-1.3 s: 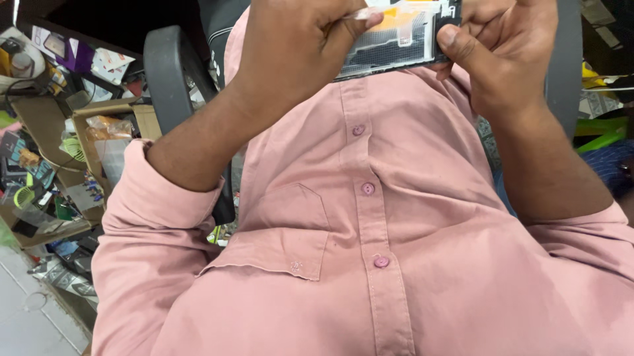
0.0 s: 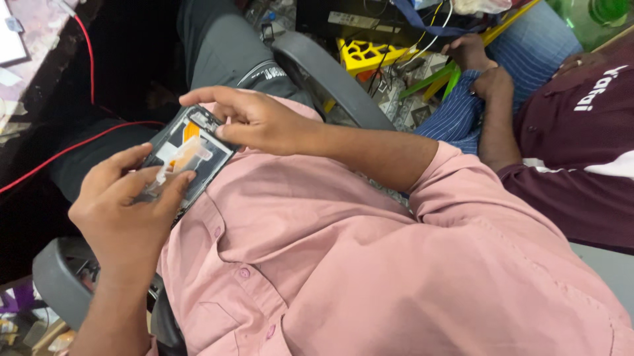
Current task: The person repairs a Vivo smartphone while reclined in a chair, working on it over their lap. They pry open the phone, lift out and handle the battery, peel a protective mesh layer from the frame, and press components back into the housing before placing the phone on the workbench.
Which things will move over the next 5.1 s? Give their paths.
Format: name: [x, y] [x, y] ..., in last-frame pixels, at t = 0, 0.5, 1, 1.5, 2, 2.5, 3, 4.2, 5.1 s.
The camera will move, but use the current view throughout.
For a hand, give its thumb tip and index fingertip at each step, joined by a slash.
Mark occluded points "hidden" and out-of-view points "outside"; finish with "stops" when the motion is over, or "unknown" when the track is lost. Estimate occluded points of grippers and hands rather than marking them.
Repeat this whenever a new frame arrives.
opened smartphone with orange flex cable: [184, 158] [206, 158] [211, 166] [211, 170] [211, 166] [211, 171] [217, 163] [224, 153] [226, 149]
left hand: [184, 178]/[161, 170] [200, 181]/[192, 171] [198, 184]/[197, 173] [198, 173]/[185, 167] [214, 175]/[188, 146] [194, 169]/[189, 159] [182, 166]/[180, 148] [209, 150]/[189, 148] [204, 145]/[195, 136]
right hand: [223, 144]/[184, 99] [223, 173]/[199, 129] [233, 167]/[220, 141] [227, 171]/[235, 144] [220, 157]/[228, 142] [219, 167]/[225, 150] [232, 139]/[229, 135] [232, 135]/[231, 126] [239, 129]/[232, 119]

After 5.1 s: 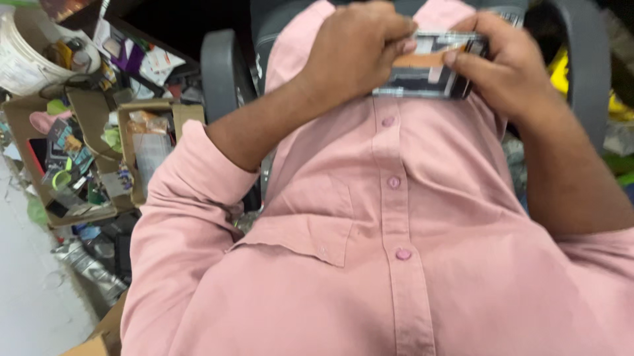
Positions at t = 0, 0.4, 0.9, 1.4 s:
opened smartphone with orange flex cable: [424, 65] [438, 61] outside outside
left hand: [419, 46]/[417, 30] [430, 48]/[424, 31] outside outside
right hand: [450, 56]/[450, 42] [465, 43]/[464, 30] outside outside

